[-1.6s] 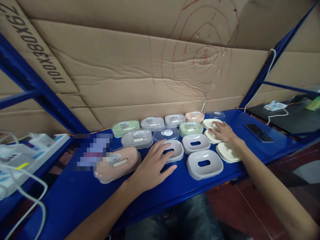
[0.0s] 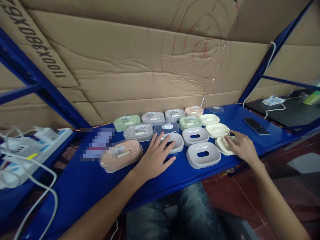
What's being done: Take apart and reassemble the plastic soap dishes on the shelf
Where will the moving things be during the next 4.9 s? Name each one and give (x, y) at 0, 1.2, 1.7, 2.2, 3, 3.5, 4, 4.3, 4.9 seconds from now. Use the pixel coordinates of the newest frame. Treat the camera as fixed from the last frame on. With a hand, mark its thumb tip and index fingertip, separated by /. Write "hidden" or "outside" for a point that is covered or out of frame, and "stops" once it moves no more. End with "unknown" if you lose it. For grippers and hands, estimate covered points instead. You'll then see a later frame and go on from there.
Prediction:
peach slotted soap dish: (122, 157) (127, 153) (125, 156) (136, 132) (148, 122) (135, 116) (136, 116) (138, 117) (142, 119)
clear soap dish lid: (121, 151) (126, 148) (123, 151) (133, 126) (157, 121) (167, 119) (164, 125) stops
left hand: (174, 157)/(175, 143) (136, 155)/(130, 135) (128, 166)/(124, 145) (142, 144)/(132, 122) (150, 131)/(131, 108) (136, 120)/(124, 114) (138, 121)/(127, 114) (139, 122)/(128, 115) (143, 124)/(133, 116)
right hand: (225, 137)/(228, 132) (238, 134)/(234, 135) (245, 134)/(240, 132) (242, 122)/(244, 112) unknown

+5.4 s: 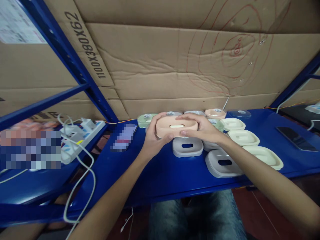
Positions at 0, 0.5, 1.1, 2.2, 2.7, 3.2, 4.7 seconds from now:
peach slotted soap dish: (177, 126) (184, 117) (192, 170) stops
cream soap dish tray: hidden (182, 132) (147, 113) (157, 116) (160, 118) (171, 121) (255, 121)
left hand: (177, 135)/(168, 115) (179, 135)/(172, 118) (145, 111)/(139, 113) (154, 116)/(148, 115) (157, 118)/(150, 116) (167, 124)/(160, 117) (177, 135)/(176, 125)
right hand: (178, 133)/(175, 121) (189, 118)/(186, 119) (197, 190)/(189, 154) (198, 184)/(192, 160) unknown

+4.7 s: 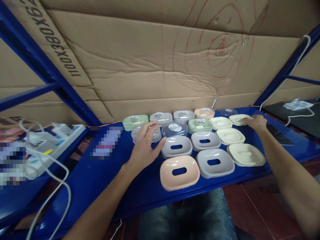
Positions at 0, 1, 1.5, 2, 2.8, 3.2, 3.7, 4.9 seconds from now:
gray slotted soap dish: (147, 134) (149, 134) (145, 136) (171, 149) (137, 118) (133, 117) (136, 119) (161, 127)
clear soap dish lid: (147, 129) (149, 130) (145, 131) (170, 142) (193, 113) (177, 126) (176, 126) hidden
left hand: (164, 137)/(163, 127) (153, 141)/(151, 125) (148, 144)/(143, 125) (173, 157)/(171, 124) (147, 125)/(124, 109) (141, 121)/(123, 112) (144, 123)/(126, 114) (163, 141)/(150, 115)
right hand: (244, 117)/(249, 119) (224, 111)/(227, 107) (211, 118)/(209, 110) (172, 164)/(169, 124) (203, 108)/(190, 116) (178, 130)/(173, 118) (180, 133)/(172, 122) (170, 134)/(168, 117)

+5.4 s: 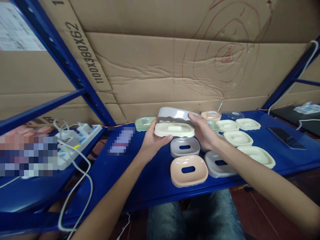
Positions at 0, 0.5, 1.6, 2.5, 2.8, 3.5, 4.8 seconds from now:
gray slotted soap dish: (178, 115) (209, 103) hidden (151, 150) (152, 149) (156, 136) (161, 134)
cream soap dish tray: (174, 129) (161, 125) (159, 127) (145, 111) (145, 112) (145, 112) (195, 118)
left hand: (173, 135)/(165, 119) (162, 133)/(150, 126) (159, 136)/(147, 133) (147, 119)/(136, 123) (148, 119)/(137, 123) (148, 120)/(137, 122) (171, 138)/(167, 126)
right hand: (187, 113)/(180, 117) (226, 97)/(207, 108) unknown

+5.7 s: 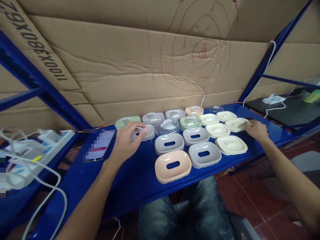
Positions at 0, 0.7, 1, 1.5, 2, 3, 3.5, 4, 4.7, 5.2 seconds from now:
left hand: (145, 129)/(146, 129) (146, 128)/(146, 129) (145, 128)/(145, 130) (144, 128)/(144, 129) (143, 127)/(143, 129) (144, 129)/(143, 130) (143, 131)/(141, 129) (146, 136)/(143, 129) (142, 121)/(123, 117) (139, 118)/(120, 112)
right hand: (246, 123)/(247, 124) (241, 121)/(244, 124) (249, 121)/(254, 121) (249, 123)/(255, 123) (243, 125)/(246, 121) (251, 125)/(253, 123) (258, 125)/(258, 123) unknown

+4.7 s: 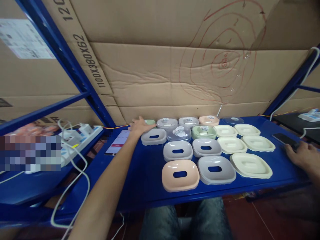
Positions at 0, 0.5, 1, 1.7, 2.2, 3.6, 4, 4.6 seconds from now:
green soap dish with clear lid: (146, 124) (146, 120) (138, 115) (108, 113) (107, 112) hidden (143, 121) (144, 120)
cream soap dish tray: hidden (148, 127) (148, 127) (137, 128) (139, 128) (249, 140) (289, 157) (281, 162)
left hand: (157, 124)/(141, 120) (154, 122)/(139, 115) (136, 112)/(136, 110) (87, 110)/(109, 109) (84, 109)/(108, 109) unknown
right hand: (286, 141)/(298, 144) (287, 141)/(298, 143) (302, 144)/(314, 134) (140, 130)/(141, 127) (138, 134)/(137, 129) (259, 156)/(255, 154) (299, 171)/(291, 169) (299, 181)/(279, 172)

